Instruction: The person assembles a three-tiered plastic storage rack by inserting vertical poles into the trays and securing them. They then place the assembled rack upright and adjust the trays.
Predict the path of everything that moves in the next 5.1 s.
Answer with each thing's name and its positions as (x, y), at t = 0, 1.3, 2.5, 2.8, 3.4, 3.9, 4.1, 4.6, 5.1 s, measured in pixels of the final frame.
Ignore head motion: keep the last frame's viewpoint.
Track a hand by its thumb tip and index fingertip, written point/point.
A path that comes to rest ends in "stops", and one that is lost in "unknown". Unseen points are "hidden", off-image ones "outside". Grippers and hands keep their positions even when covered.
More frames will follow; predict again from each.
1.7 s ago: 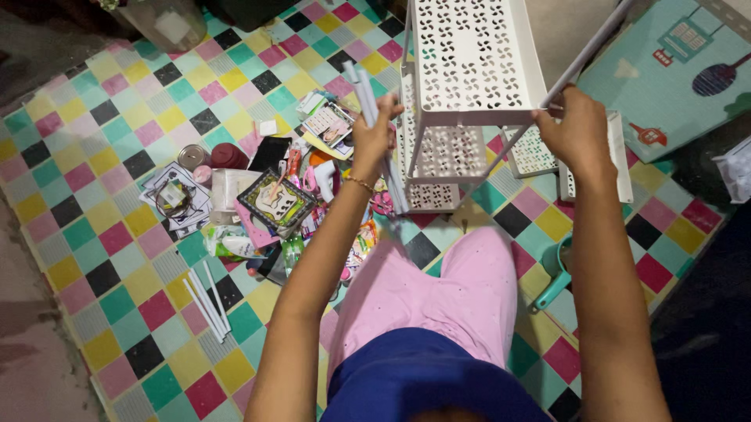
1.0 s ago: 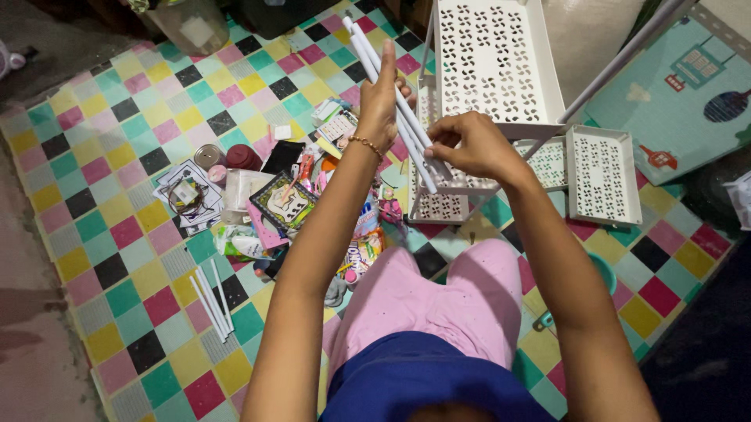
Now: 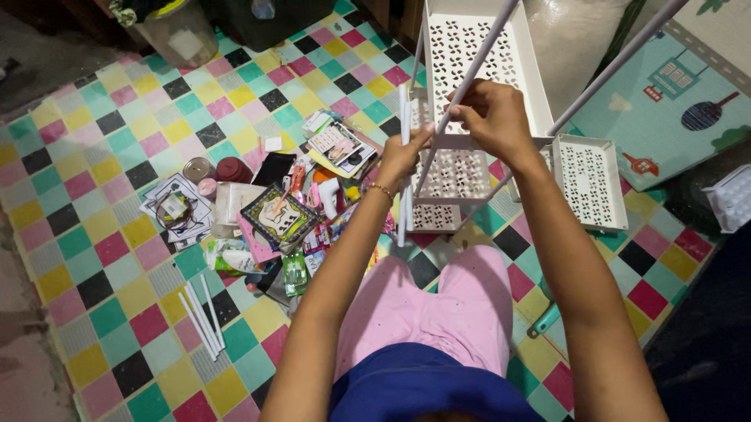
white plastic pole: (479, 61) (469, 65) (453, 67) (462, 69) (466, 70) (426, 63) (422, 68) (451, 79) (470, 66)
bunch of white plastic poles: (406, 164) (409, 173) (412, 181) (410, 183) (380, 125) (354, 65) (345, 71) (351, 132) (389, 170)
left hand: (430, 129)/(431, 139) (431, 134)/(430, 144) (433, 143)/(435, 148) (430, 144)/(433, 147) (409, 91)/(412, 84) (376, 8)/outside (374, 20)/(372, 10) (387, 111)/(387, 110) (406, 133)/(411, 132)
right hand: (452, 108)/(451, 97) (448, 120)/(450, 110) (438, 126)/(451, 117) (438, 124)/(452, 120) (454, 120)/(459, 110) (461, 141)/(464, 136) (470, 134)/(466, 129) (506, 60)/(507, 36) (455, 91)/(478, 52)

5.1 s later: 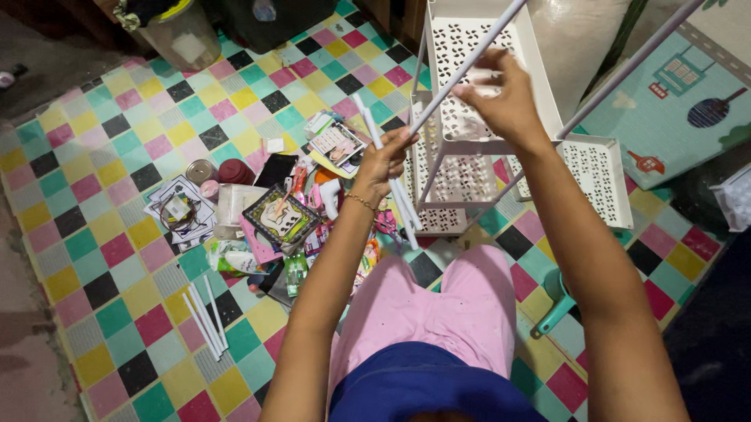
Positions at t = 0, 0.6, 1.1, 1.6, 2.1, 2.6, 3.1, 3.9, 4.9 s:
white three-tier plastic storage rack: (481, 117) (481, 117) (477, 121) (477, 122) (477, 122) (479, 118) (482, 116) (484, 116) (487, 103)
white plastic pole: (467, 64) (490, 69) (478, 72) (474, 74) (475, 76) (480, 66) (476, 68) (471, 80) (494, 62)
bunch of white plastic poles: (388, 170) (398, 162) (410, 170) (411, 177) (413, 179) (413, 178) (416, 173) (411, 166) (409, 101)
left hand: (404, 133)/(409, 132) (426, 134)/(424, 127) (437, 138)/(439, 137) (435, 141)/(437, 152) (436, 141)/(433, 152) (436, 140)/(439, 149) (447, 164)/(447, 151) (441, 157)/(438, 138) (436, 64)/(430, 78)
right hand: (452, 90)/(474, 50) (460, 109)/(462, 106) (455, 123)/(456, 114) (450, 129)/(453, 121) (441, 135)/(453, 127) (445, 132)/(450, 113) (448, 131)/(444, 123) (441, 141)/(458, 125) (443, 142)/(462, 134)

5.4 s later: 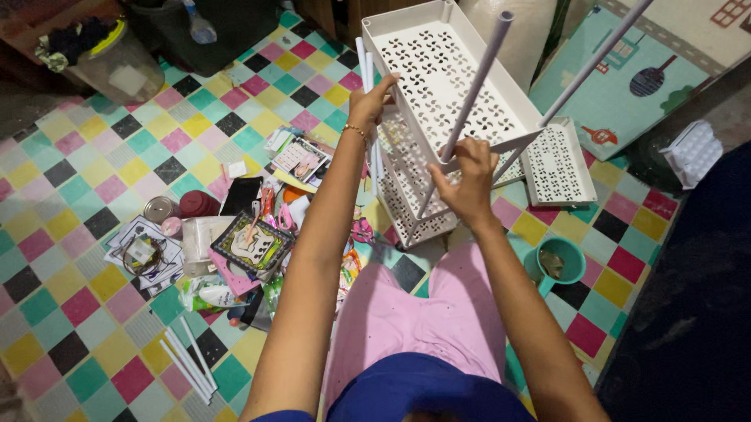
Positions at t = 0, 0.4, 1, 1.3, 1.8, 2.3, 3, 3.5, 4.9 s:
white three-tier plastic storage rack: (444, 120) (436, 123) (438, 127) (436, 130) (441, 127) (447, 122) (449, 123) (458, 123) (449, 135)
white plastic pole: (478, 86) (518, 86) (569, 86) (574, 81) (587, 72) (600, 66) (590, 38) (595, 42) (594, 52)
bunch of white plastic poles: (370, 115) (376, 123) (400, 153) (402, 171) (333, 140) (341, 144) (380, 187) (368, 186) (339, 98)
left hand: (397, 76)/(389, 91) (400, 85)/(393, 105) (422, 112)/(409, 135) (421, 133)/(416, 143) (334, 97)/(341, 105) (352, 99)/(350, 125) (400, 144)/(389, 167) (364, 144)/(379, 150) (354, 58)/(356, 67)
right hand: (429, 168)/(443, 160) (458, 164)/(473, 146) (511, 149)/(529, 109) (519, 146)/(537, 98) (520, 136)/(558, 108) (536, 114)/(549, 106) (548, 79)/(549, 86) (551, 95)/(569, 89) (410, 132)/(406, 116)

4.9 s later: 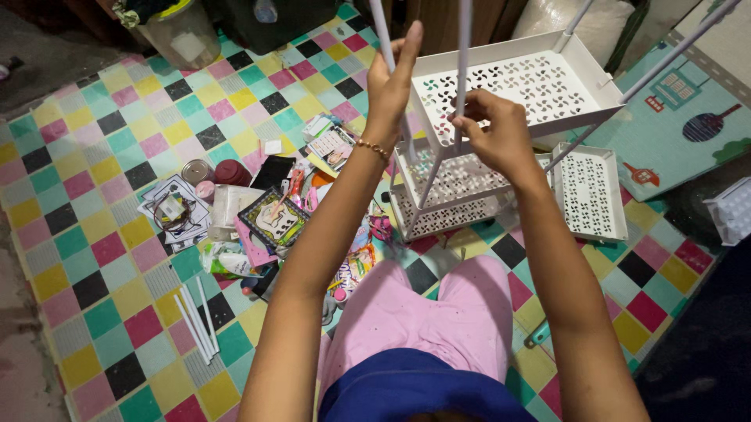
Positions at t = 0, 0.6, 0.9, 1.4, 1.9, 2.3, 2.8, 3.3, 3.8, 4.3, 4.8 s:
white plastic pole: (462, 64) (473, 66) (467, 66) (474, 74) (475, 75) (459, 78) (474, 76) (437, 58) (434, 87) (488, 74) (502, 69)
bunch of white plastic poles: (393, 76) (403, 152) (411, 156) (410, 157) (411, 158) (411, 162) (409, 162) (385, 102) (349, 91) (372, 128) (388, 147)
left hand: (416, 37)/(415, 49) (427, 121)/(426, 130) (436, 125)/(437, 143) (435, 126)/(439, 139) (438, 127)/(437, 145) (438, 134)/(441, 142) (435, 135)/(438, 141) (411, 68)/(406, 51) (390, 79)/(383, 60) (397, 98)/(391, 94) (419, 131)/(416, 133)
right hand: (456, 118)/(456, 102) (455, 114)/(454, 101) (453, 118)/(447, 104) (449, 117)/(459, 102) (448, 128)/(448, 117) (443, 124)/(454, 111) (447, 120)/(453, 113) (460, 112)/(467, 105) (483, 116)/(478, 103) (464, 96)/(471, 94) (471, 100)/(470, 96)

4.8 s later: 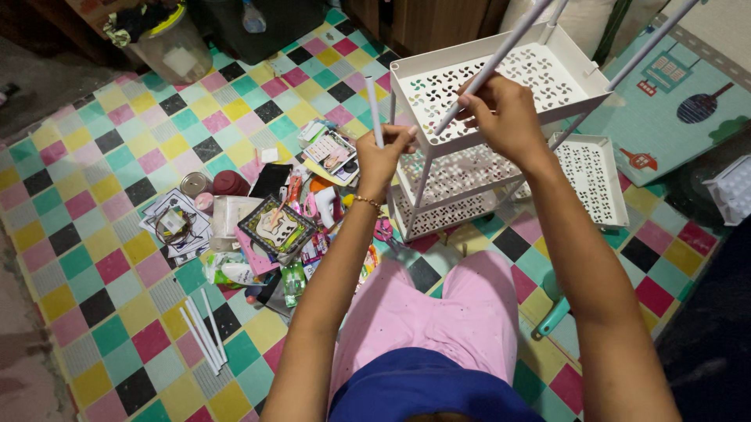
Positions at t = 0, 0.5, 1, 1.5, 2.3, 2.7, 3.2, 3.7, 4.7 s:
white plastic pole: (493, 64) (463, 69) (457, 69) (454, 71) (445, 88) (447, 91) (459, 74) (454, 77) (474, 75)
bunch of white plastic poles: (381, 148) (391, 157) (398, 161) (398, 161) (397, 160) (397, 159) (399, 160) (399, 157) (384, 110)
left hand: (411, 130)/(409, 133) (415, 134)/(409, 133) (422, 133)/(423, 146) (420, 133)/(422, 147) (419, 131)/(422, 139) (417, 128)/(422, 141) (425, 131)/(429, 140) (420, 133)/(425, 139) (414, 94)/(393, 85)
right hand: (462, 98)/(461, 93) (444, 109)/(446, 103) (443, 116)/(442, 108) (436, 121)/(441, 112) (427, 119)/(439, 111) (414, 109)/(425, 91) (440, 71)/(440, 113) (436, 73)/(438, 103) (432, 159)/(462, 137)

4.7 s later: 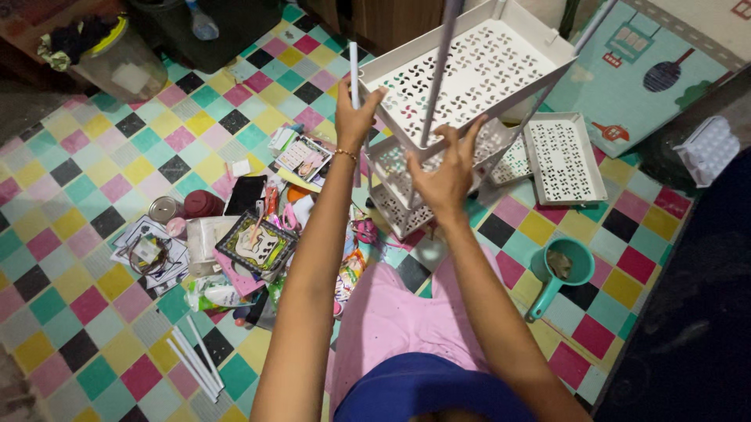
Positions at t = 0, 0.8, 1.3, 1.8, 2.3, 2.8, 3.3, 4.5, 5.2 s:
white three-tier plastic storage rack: (460, 108) (444, 123) (441, 128) (452, 130) (449, 134) (449, 134) (448, 130) (444, 143) (440, 153)
white plastic pole: (440, 68) (558, 84) (571, 78) (573, 87) stops
bunch of white plastic poles: (356, 111) (373, 180) (391, 192) (372, 156) (424, 107) (445, 82) (439, 87) (433, 104) (432, 107)
left hand: (383, 92)/(361, 85) (401, 160)/(386, 147) (417, 180)/(405, 166) (361, 129)/(388, 125) (421, 53)/(453, 50) (397, 136)/(401, 136) (408, 149)/(417, 157) (409, 153)/(419, 163) (451, 120)/(433, 114)
right hand: (409, 156)/(436, 130) (483, 168)/(502, 112) (504, 153)/(524, 108) (519, 142)/(540, 143) (424, 152)/(421, 134) (427, 131)/(425, 120) (423, 141)/(420, 130) (417, 149)/(419, 137) (424, 151)/(426, 142)

